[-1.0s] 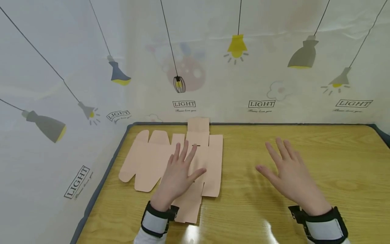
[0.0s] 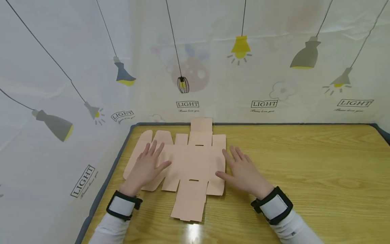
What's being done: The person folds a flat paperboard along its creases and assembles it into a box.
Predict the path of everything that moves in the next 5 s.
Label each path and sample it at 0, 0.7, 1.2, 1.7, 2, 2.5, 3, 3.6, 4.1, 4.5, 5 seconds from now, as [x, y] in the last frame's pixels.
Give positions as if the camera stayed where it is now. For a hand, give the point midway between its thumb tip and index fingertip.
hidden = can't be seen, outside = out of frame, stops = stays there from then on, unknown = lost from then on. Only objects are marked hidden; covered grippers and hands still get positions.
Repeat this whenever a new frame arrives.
pink paperboard box blank: [182, 164] [184, 163] [204, 165] [236, 168] [247, 172] [246, 171] [248, 172] [243, 172] [245, 173] [245, 173] [241, 175]
left hand: [168, 151] [142, 152] [153, 154] [181, 157] [190, 161] [189, 150] [195, 147] [190, 171] [198, 157] [202, 160] [203, 175]
right hand: [220, 159] [222, 165] [245, 168] [283, 172] [297, 176] [300, 178] [300, 182] [291, 156] [307, 172] [305, 182] [297, 156]

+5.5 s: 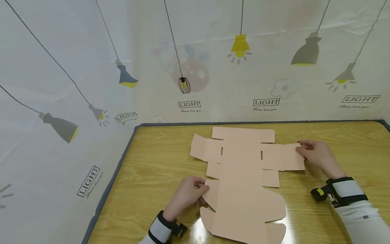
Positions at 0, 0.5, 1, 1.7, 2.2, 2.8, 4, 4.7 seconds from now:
left hand: [209, 185] [211, 187] [211, 186] [245, 182] [251, 189] unknown
right hand: [293, 143] [296, 145] [295, 147] [295, 147] [295, 147] [290, 140] [250, 133] [256, 127]

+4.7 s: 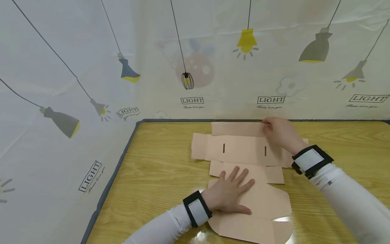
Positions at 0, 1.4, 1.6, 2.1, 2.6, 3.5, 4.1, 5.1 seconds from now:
right hand: [260, 125] [265, 149] [265, 150] [266, 150] [264, 155] stops

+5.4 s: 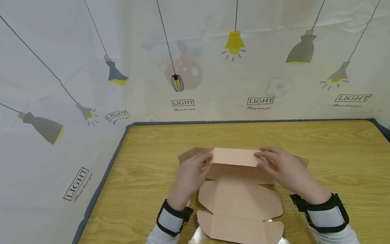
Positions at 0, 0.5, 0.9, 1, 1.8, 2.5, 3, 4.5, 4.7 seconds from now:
left hand: [212, 159] [216, 158] [217, 158] [217, 158] [206, 160] [205, 165] [212, 162] [213, 166] [213, 166]
right hand: [253, 158] [252, 159] [252, 160] [252, 160] [252, 160] [251, 160] [251, 161] [247, 164] [247, 164]

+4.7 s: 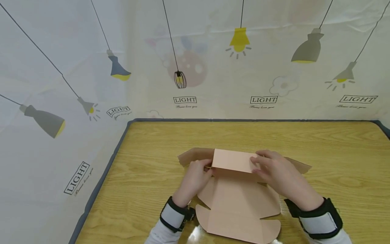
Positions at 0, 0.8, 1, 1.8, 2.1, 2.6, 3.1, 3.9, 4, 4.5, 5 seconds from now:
left hand: [215, 164] [215, 166] [214, 163] [193, 145] [192, 151] [204, 153] [206, 159] [205, 164] [205, 164] [203, 163] [209, 164]

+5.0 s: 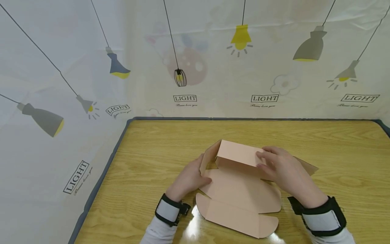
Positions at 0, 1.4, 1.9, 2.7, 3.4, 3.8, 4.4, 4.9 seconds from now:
left hand: [209, 163] [220, 160] [224, 154] [223, 151] [222, 150] [222, 151] stops

